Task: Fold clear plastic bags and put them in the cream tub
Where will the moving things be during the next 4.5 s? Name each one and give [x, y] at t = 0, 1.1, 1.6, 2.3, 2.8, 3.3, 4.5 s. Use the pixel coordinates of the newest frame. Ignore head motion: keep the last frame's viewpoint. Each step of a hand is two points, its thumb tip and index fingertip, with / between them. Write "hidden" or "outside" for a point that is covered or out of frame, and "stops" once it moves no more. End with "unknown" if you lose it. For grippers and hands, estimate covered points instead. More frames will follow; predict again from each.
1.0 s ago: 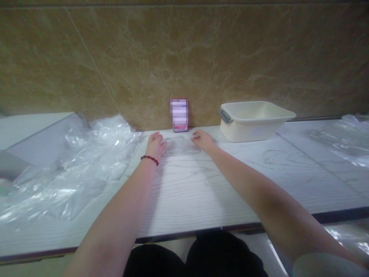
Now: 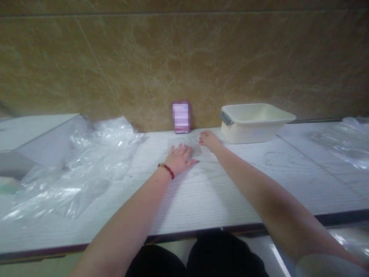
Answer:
clear plastic bag: [186, 146] [179, 149] [178, 147] [179, 147] [180, 147] [178, 148] [184, 149]
left hand: [196, 160]/[192, 149] [155, 137]/[157, 138] [160, 137]/[160, 136] [167, 153]/[163, 150] [170, 155]/[168, 154] unknown
right hand: [202, 134]/[199, 134] [189, 148]/[188, 142] [187, 150]/[187, 142] [186, 151]/[187, 142] [186, 151]/[188, 143] [185, 153]/[187, 142] [178, 155]/[176, 147]

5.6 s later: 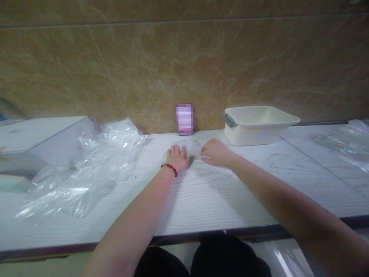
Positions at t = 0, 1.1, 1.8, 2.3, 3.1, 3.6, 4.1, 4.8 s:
clear plastic bag: [191, 152] [191, 153] [195, 149] [198, 158] [200, 152] [197, 145] [199, 147] [200, 153]
left hand: [193, 156]/[184, 147] [184, 144]/[190, 143] [186, 149]/[189, 144] [188, 154]/[189, 143] [189, 150]/[192, 144] [186, 145]/[188, 139] [189, 155]/[191, 143] [187, 159]/[192, 146]
right hand: [202, 157]/[202, 156] [207, 147]/[200, 148] [206, 148]/[203, 146] [212, 148]/[211, 148] [213, 146]/[215, 147] [204, 154]/[204, 137] [205, 154]/[205, 138] [208, 156]/[204, 146]

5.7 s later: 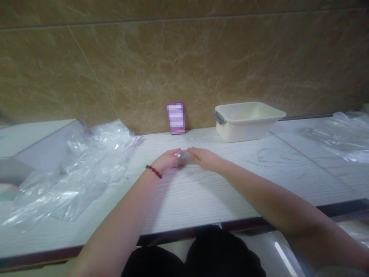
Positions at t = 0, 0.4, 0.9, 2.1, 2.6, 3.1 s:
right hand: [192, 155]/[187, 150] [187, 164]/[186, 153] [194, 158]/[193, 149] unknown

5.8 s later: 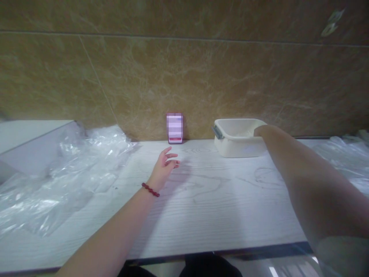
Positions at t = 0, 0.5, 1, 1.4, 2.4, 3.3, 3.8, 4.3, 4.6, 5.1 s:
clear plastic bag: hidden hidden hidden hidden hidden [130, 160] [148, 159] [149, 155] [152, 163] [168, 158]
clear plastic bag: hidden hidden hidden hidden hidden [118, 166] [138, 166] [139, 160] [142, 174] [153, 178]
left hand: [178, 160]/[172, 148] [178, 161]/[174, 150] [175, 161]/[174, 150] [166, 156]/[167, 148] [72, 123]/[73, 127] [135, 134]/[139, 135] [139, 161]/[140, 148] [133, 152]/[133, 160] [137, 153]/[143, 161] [153, 175]/[155, 173]

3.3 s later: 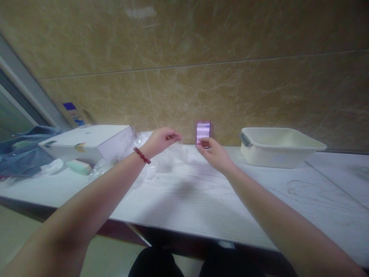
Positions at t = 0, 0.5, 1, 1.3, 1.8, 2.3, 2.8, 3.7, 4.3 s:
clear plastic bag: [176, 156] [186, 157] [188, 154] [191, 160] [200, 159] [202, 149] [210, 160] [211, 161] [206, 171]
clear plastic bag: [168, 159] [179, 161] [181, 157] [184, 167] [189, 173] [172, 178] [170, 182] [152, 162] hidden
left hand: [181, 138]/[181, 139] [181, 157]/[180, 148] [178, 151]/[176, 157] [182, 151]/[183, 158] [188, 171]/[187, 170] [176, 162]/[176, 162] [167, 175]/[168, 165] [161, 151]/[158, 148] [198, 163]/[201, 168]
right hand: [197, 149]/[198, 143] [197, 141]/[197, 143] [208, 138]/[205, 143] [196, 152]/[194, 151] [206, 153]/[205, 150] [214, 156]/[214, 153] [221, 152]/[222, 150] [222, 154]/[220, 148] [211, 166]/[208, 155]

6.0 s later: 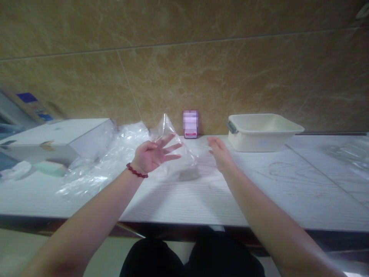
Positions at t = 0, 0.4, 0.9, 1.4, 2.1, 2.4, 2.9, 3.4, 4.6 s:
clear plastic bag: [175, 152] [183, 173] [185, 172] [183, 175] [189, 162] [189, 140] [191, 159] [193, 167] [190, 166]
left hand: [160, 144]/[171, 140] [160, 156]/[161, 158] [158, 156]/[169, 149] [159, 160]/[163, 157] [179, 135]/[177, 135] [179, 121]/[178, 120] [181, 167]/[182, 167] [183, 184]/[185, 176] [191, 165]/[190, 156]
right hand: [208, 139]/[206, 140] [199, 149]/[190, 150] [201, 152]/[201, 154] [206, 150]/[194, 152] [197, 128]/[199, 130] [202, 118]/[201, 119] [206, 165]/[199, 162] [209, 176]/[202, 170] [195, 167]/[196, 156]

